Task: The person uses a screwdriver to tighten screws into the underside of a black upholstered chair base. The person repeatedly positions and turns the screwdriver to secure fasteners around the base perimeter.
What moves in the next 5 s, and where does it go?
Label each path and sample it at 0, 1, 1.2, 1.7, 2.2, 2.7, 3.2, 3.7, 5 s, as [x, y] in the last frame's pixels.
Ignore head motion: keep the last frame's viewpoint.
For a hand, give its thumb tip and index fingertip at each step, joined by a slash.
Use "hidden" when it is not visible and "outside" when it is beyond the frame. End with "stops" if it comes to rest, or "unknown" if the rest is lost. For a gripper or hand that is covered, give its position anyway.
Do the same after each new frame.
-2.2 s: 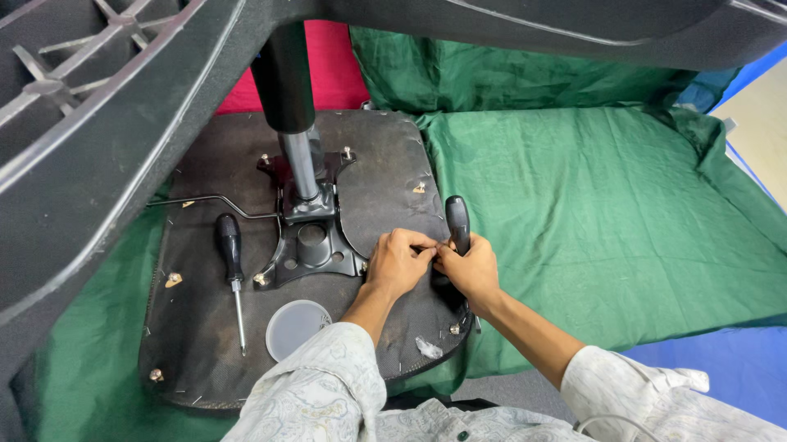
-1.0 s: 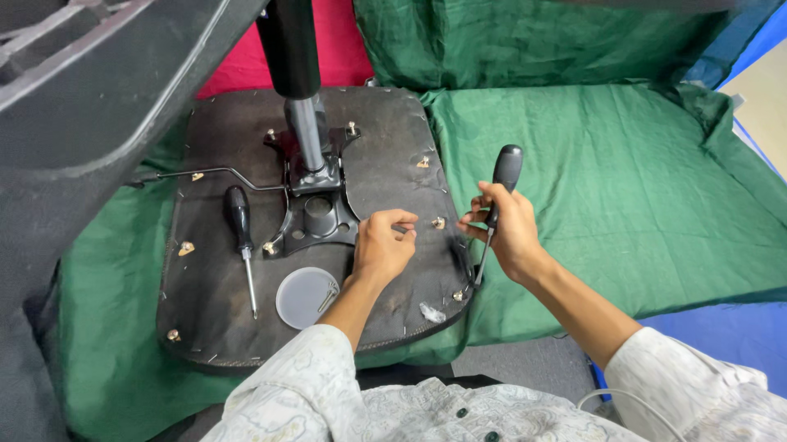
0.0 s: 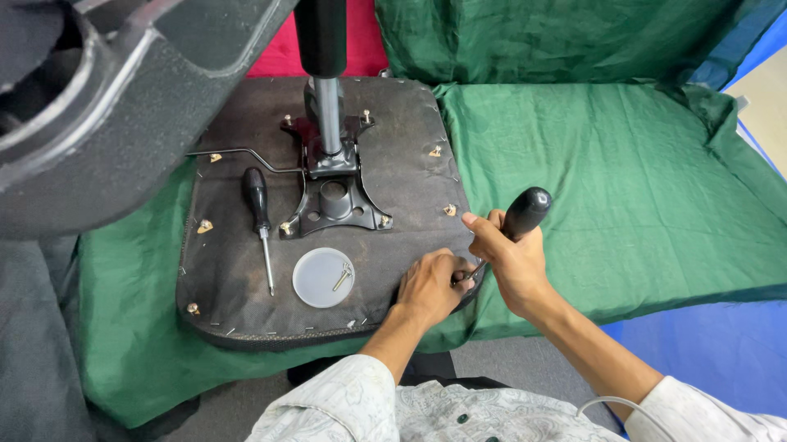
black-handled screwdriver: [513, 227] [507, 226] [500, 224] [488, 235] [499, 224] [484, 240] [503, 237] [536, 220] [497, 275]
left hand: [471, 284]/[470, 271] [465, 286]/[463, 273] [466, 285]/[466, 273] [467, 286]/[466, 273] [470, 289]/[462, 276] [469, 288]/[464, 271] [470, 288]/[466, 274] [470, 292]/[466, 275] [465, 289]/[458, 282]
right hand: [469, 217]/[502, 241] [472, 219]/[493, 233] [470, 228]/[478, 230] [466, 244]/[486, 242] [479, 243]/[474, 223] [464, 259]/[464, 237] [481, 254]/[490, 218] [503, 219]/[516, 224] [472, 283]/[467, 284]

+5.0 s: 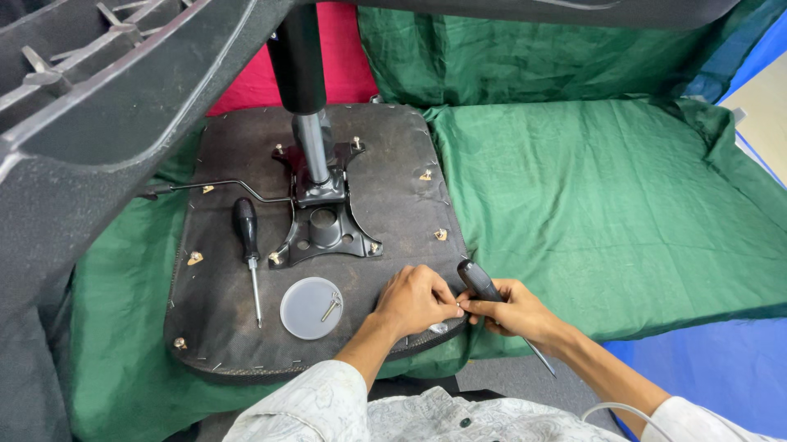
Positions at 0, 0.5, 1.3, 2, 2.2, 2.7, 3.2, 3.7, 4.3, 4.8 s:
black-handled screwdriver: [489, 296] [490, 299] [496, 292] [488, 256] [496, 252] [494, 254] [512, 239] [510, 255] [489, 253] [480, 247]
left hand: [457, 312]/[450, 305] [456, 312]/[455, 305] [459, 313]/[454, 302] [461, 330]/[457, 309] [463, 317]/[457, 307] [460, 319]/[457, 305] [459, 314]/[457, 295] [461, 311]/[454, 299] stops
right hand: [465, 305]/[460, 306] [468, 309]/[463, 309] [461, 304]/[483, 305] [463, 254]/[470, 259] [475, 243]/[481, 256] [471, 252]/[476, 258] [501, 237]/[502, 238] [486, 249]/[500, 266] [444, 249]/[483, 262] [462, 265]/[475, 255]

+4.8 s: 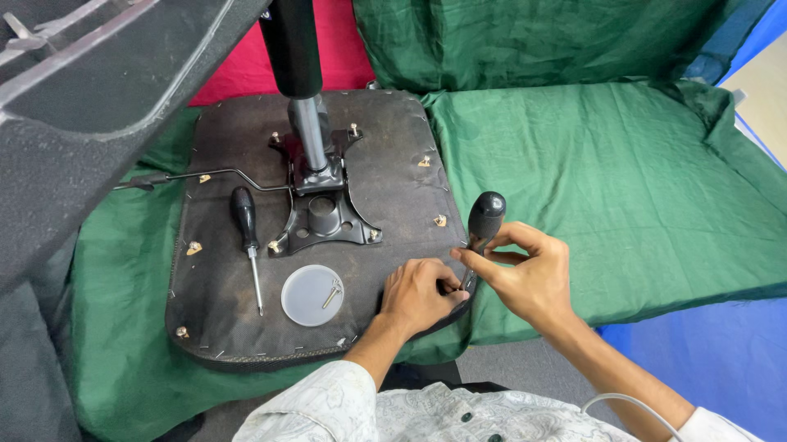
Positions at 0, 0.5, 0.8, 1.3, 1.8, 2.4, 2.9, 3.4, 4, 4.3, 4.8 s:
black-handled screwdriver: [482, 233] [491, 247] [477, 245] [493, 237] [498, 254] [503, 286] [506, 279] [502, 278] [500, 278] [505, 277] [498, 280]
right hand: [464, 252]/[477, 242] [471, 264]/[455, 246] [459, 260]/[465, 250] [484, 261]/[477, 243] [474, 270]/[471, 268] [473, 296]/[468, 293] [469, 294]/[472, 294] [472, 287]/[469, 292] [473, 288]/[473, 294] [476, 289]/[475, 293] [469, 290]/[470, 297]

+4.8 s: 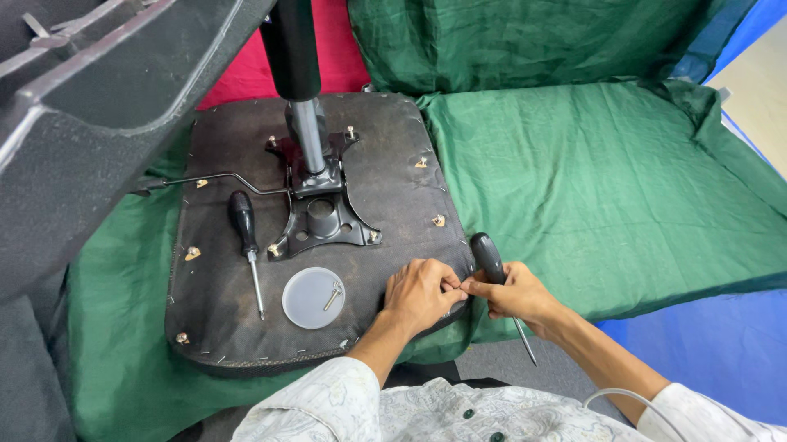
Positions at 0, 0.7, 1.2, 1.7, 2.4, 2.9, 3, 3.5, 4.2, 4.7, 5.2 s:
black-handled screwdriver: [496, 275] [514, 225] [499, 234] [496, 235] [491, 249] [499, 246] [502, 243] [500, 241] [497, 235] [496, 232] [556, 207]
right hand: [467, 286]/[468, 293] [503, 225]/[504, 221] [482, 244]/[482, 237] [480, 258]/[474, 229] [471, 269]/[477, 251] [480, 268]/[471, 248] [479, 261]/[483, 251] [484, 267]/[480, 241] [483, 259]/[486, 232] [475, 256]/[486, 237] [523, 207]/[525, 193]

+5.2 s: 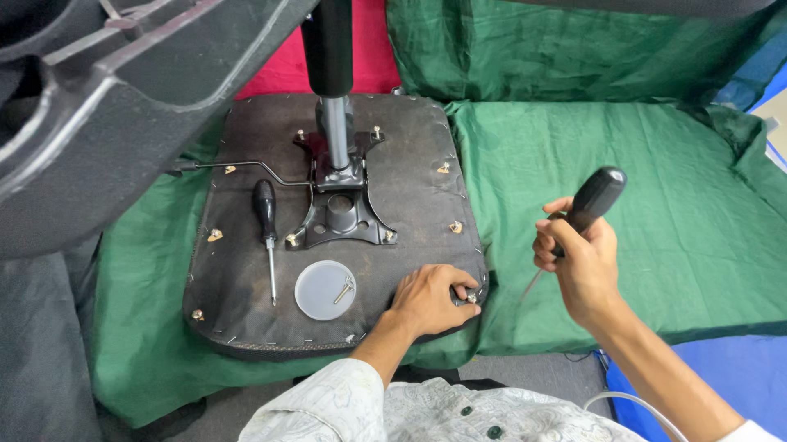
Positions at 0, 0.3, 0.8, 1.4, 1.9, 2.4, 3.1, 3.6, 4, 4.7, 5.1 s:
black-handled screwdriver: [577, 221] [505, 278] [506, 285] [500, 279] [499, 283] [489, 234] [432, 175] [428, 173] [421, 177] stops
left hand: [472, 309]/[471, 289] [473, 298]/[470, 292] [471, 301]/[472, 293] [473, 303]/[461, 296] [472, 300]/[462, 295] [442, 273]/[439, 263] [398, 240]/[390, 231] [398, 240]/[390, 234] [398, 237]/[392, 233] stops
right hand: [542, 218]/[545, 204] [483, 298]/[490, 300] [479, 297]/[484, 304] [476, 293]/[478, 299] [475, 293]/[474, 299] [467, 245]/[464, 242] [420, 177]/[421, 170] [410, 181]/[417, 184] [405, 182]/[409, 186] [402, 182]/[406, 187] [401, 181]/[402, 171]

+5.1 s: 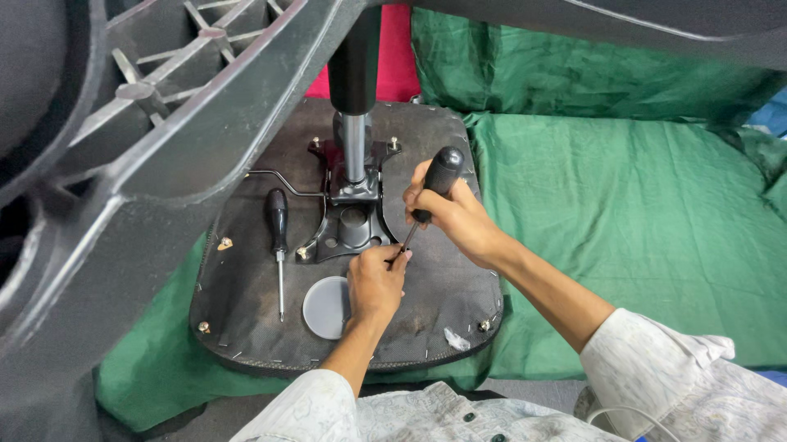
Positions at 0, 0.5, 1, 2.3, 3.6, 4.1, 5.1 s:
black-handled screwdriver: [429, 194] [422, 183] [425, 190] [428, 240] [428, 238] [467, 212] [522, 192]
left hand: [410, 252]/[406, 248] [408, 250]/[400, 247] [406, 255]/[399, 252] [405, 250]/[398, 246] [403, 247]/[396, 246] [442, 242]/[438, 224] [480, 248]/[471, 242]
right hand: [414, 200]/[416, 189] [410, 207]/[419, 187] [399, 199]/[408, 194] [406, 246]/[414, 259] [409, 243]/[414, 255] [455, 211]/[444, 212] [512, 174]/[511, 189]

